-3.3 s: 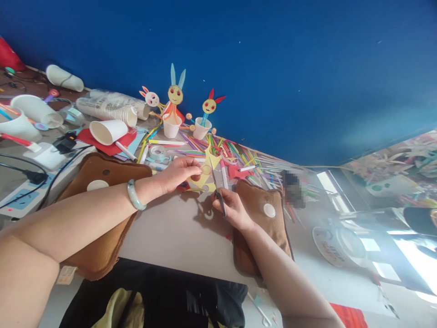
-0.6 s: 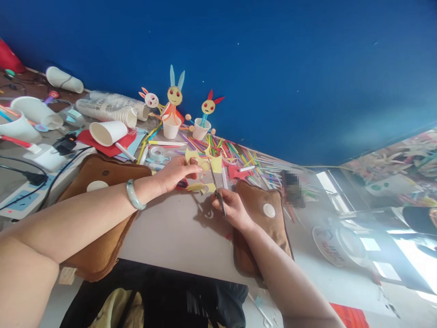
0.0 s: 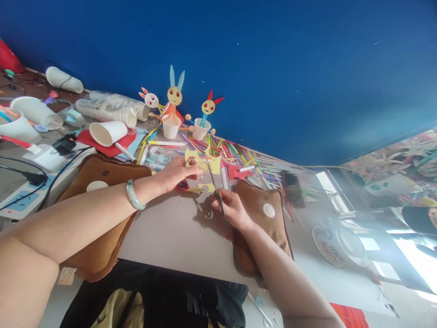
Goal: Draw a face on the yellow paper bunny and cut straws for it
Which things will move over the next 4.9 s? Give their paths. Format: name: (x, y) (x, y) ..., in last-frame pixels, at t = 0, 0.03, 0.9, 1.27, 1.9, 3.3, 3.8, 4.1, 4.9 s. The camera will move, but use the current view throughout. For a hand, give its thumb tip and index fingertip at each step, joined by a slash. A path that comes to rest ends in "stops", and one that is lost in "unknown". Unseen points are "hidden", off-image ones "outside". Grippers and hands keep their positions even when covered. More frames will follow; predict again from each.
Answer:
yellow paper scrap with holes: (203, 163) (203, 163) (199, 156) (200, 156) (201, 156) (203, 155) (206, 154) stops
left hand: (204, 170)/(193, 172) (204, 170)/(194, 172) (204, 167)/(203, 168) (204, 167)/(201, 171) (203, 168)/(202, 169) (202, 167)/(199, 170) stops

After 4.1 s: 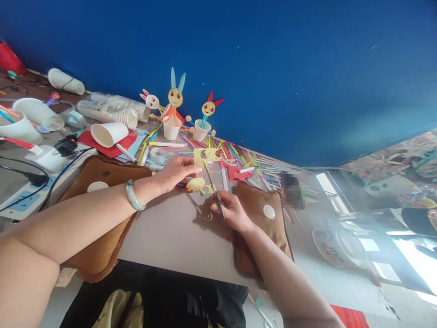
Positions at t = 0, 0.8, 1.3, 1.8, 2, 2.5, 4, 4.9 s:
yellow paper scrap with holes: (206, 156) (208, 157) (210, 158) (212, 160) (212, 160) (213, 161) (215, 166) (211, 169)

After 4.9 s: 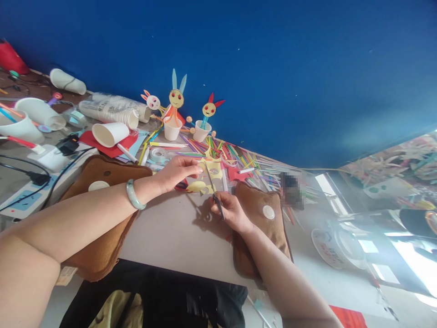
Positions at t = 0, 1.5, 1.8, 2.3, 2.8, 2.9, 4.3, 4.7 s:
black-handled scissors: (215, 194) (215, 194) (215, 194) (215, 194) (216, 194) (216, 194) (226, 188) (225, 186)
yellow paper scrap with holes: (212, 169) (208, 168) (206, 163) (205, 158) (204, 158) (202, 158) (201, 172) (201, 172)
left hand: (203, 169)/(199, 173) (201, 169)/(198, 174) (201, 169)/(197, 173) (201, 166)/(196, 170) (200, 165)/(195, 169) (200, 165)/(197, 170) (197, 160)/(193, 165) (197, 159)/(195, 164)
right hand: (209, 205)/(216, 209) (210, 206)/(216, 209) (209, 206)/(216, 210) (210, 205)/(216, 209) (210, 205)/(216, 209) (209, 205)/(216, 209) (218, 192)/(221, 198) (218, 189)/(222, 198)

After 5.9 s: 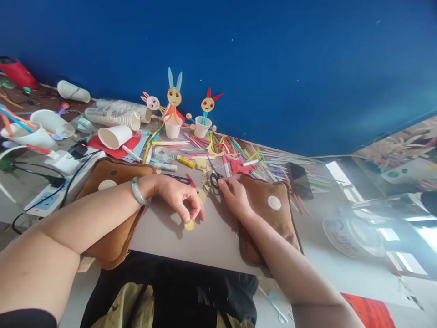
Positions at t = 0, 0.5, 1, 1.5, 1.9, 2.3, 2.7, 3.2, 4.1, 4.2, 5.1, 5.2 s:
small yellow paper circle: (189, 224) (182, 230) (200, 205) (198, 194) (200, 189) (200, 167) (195, 156) (195, 153) (216, 182) (216, 187) hidden hidden
yellow paper bunny head with red ears: (200, 194) (200, 194) (200, 194) (200, 194) (200, 194) (195, 197) stops
white marker with pink cap: (226, 168) (226, 168) (226, 168) (226, 168) (226, 168) (226, 168) (226, 168) (226, 168) (240, 188) (239, 188) (217, 191) (218, 192)
left hand: (187, 227)/(188, 225) (183, 232)/(182, 231) (199, 207)/(198, 206) (201, 196)/(197, 197) (202, 192)/(198, 192) (204, 168)/(199, 171) (198, 155)/(194, 160) (198, 152)/(193, 158) (218, 185)/(214, 188) (217, 191)/(213, 193) (197, 226)/(204, 222) (198, 227)/(205, 221)
right hand: (219, 180)/(218, 185) (211, 188)/(215, 174) (217, 183)/(212, 178) (216, 185)/(216, 182) (215, 185)/(217, 180) (201, 215)/(195, 203) (195, 231)/(187, 204) (227, 179)/(228, 177) (232, 185)/(227, 191) (229, 186)/(223, 194) (212, 200)/(215, 204) (211, 201)/(215, 205)

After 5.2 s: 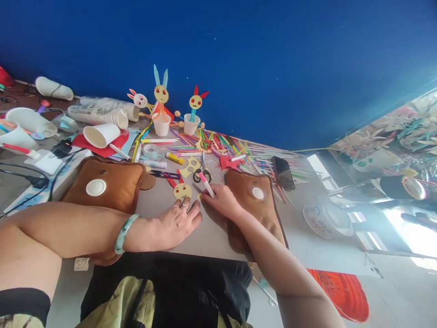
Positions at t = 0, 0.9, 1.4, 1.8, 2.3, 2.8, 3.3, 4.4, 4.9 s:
white marker with pink cap: (207, 185) (207, 179) (212, 177) (214, 180) hidden hidden hidden hidden (215, 164)
left hand: (189, 220)/(196, 214) (197, 231)/(197, 211) stops
right hand: (202, 194)/(205, 198) (204, 184)/(206, 192) (211, 182)/(213, 172) (216, 186)/(218, 173) (242, 159)/(239, 157) (243, 151)/(242, 146) (230, 168)/(223, 165) (209, 165)/(214, 170) unknown

